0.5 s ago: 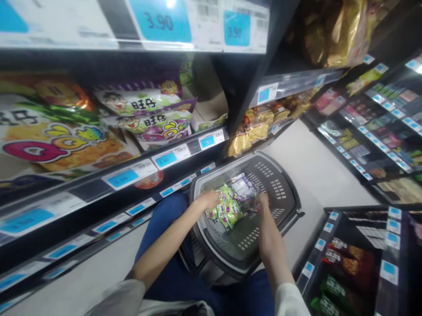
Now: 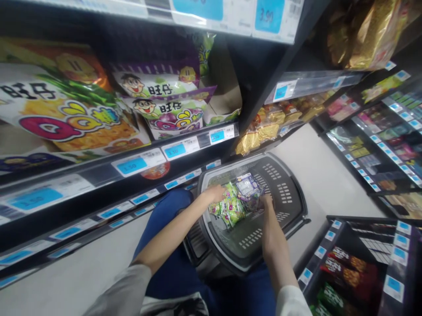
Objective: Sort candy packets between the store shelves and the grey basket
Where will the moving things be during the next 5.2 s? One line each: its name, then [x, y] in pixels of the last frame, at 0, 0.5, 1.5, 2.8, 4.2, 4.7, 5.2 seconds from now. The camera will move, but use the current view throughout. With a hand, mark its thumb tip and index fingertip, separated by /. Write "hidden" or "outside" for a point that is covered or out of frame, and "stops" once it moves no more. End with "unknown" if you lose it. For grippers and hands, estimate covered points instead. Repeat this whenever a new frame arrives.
pink peach QQ candy packet: hidden [260, 203] [258, 201] [251, 222] [266, 229] [264, 236] [261, 237]
left hand: [225, 198]/[224, 194] [230, 197]/[230, 189] [235, 196]/[244, 190] [223, 202]/[230, 192] [233, 233]/[235, 235] [246, 257]/[242, 258] [240, 251]/[243, 253]

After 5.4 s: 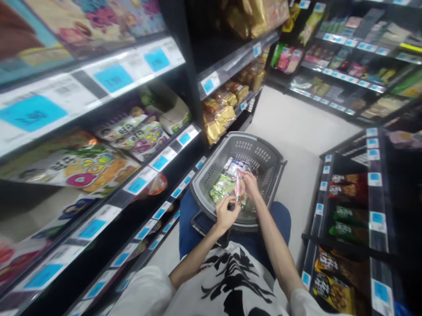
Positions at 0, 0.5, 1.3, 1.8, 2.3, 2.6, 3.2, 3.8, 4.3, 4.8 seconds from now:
pink peach QQ candy packet: [238, 186] [236, 181] [179, 198] outside outside outside outside outside outside outside
left hand: [235, 203]/[236, 200] [238, 197]/[225, 179] [191, 209]/[144, 195] outside outside outside outside outside/[11, 255] outside [227, 213]/[229, 208]
right hand: [242, 172]/[241, 174] [242, 172]/[245, 169] [233, 177]/[234, 175] [229, 188]/[230, 187] [229, 189]/[230, 188] [229, 188]/[230, 188] [232, 186]/[233, 186] [232, 186]/[233, 186] [232, 186]/[232, 185] [233, 194]/[233, 193]

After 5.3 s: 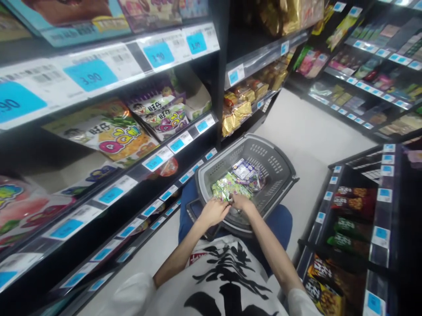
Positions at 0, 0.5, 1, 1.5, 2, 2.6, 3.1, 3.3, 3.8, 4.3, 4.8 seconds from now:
pink peach QQ candy packet: hidden hidden hidden [253, 180] [244, 187] [247, 187] [251, 187] [251, 188] [248, 188] [251, 189] [251, 191]
left hand: [230, 206]/[226, 208] [225, 209]/[220, 209] [223, 207]/[220, 207] [224, 201]/[228, 197] [236, 188]/[237, 181] [237, 189]/[235, 185] [234, 183]/[234, 182] [234, 183]/[233, 183] [231, 180]/[231, 179] [240, 189]/[236, 181] [243, 206]/[241, 189]

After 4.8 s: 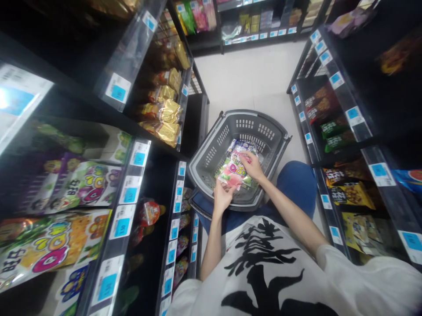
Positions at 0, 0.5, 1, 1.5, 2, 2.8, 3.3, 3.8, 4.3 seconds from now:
pink peach QQ candy packet: [234, 170] [235, 170] [234, 172] [232, 175] [229, 179] [239, 175] stops
left hand: [238, 187]/[226, 176] [237, 189]/[227, 176] [236, 190]/[226, 177] [234, 190]/[226, 178] [232, 190]/[224, 180] [237, 194]/[244, 187] [238, 196]/[247, 188] [238, 195]/[247, 188] [242, 195]/[247, 185]
right hand: [240, 156]/[238, 154] [239, 158]/[239, 152] [239, 159]/[238, 154] [238, 162]/[236, 165] [235, 164]/[235, 168] [248, 156]/[231, 166] [243, 157]/[229, 167] [243, 158]/[230, 168] [240, 160]/[228, 173]

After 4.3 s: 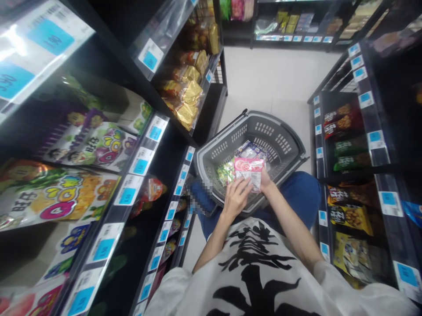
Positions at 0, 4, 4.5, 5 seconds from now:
pink peach QQ candy packet: [249, 174] outside hidden hidden
left hand: [246, 193]/[254, 184] [202, 200]/[206, 193] [235, 177]/[235, 177] [239, 175]/[237, 173]

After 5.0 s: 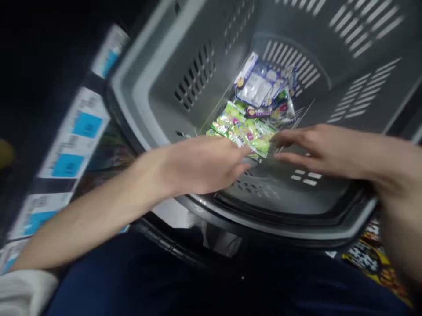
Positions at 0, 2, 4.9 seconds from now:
purple QQ candy packet: [277, 107] [277, 107] [261, 170]
left hand: [247, 170]/[242, 161] [284, 157]/[273, 158] outside

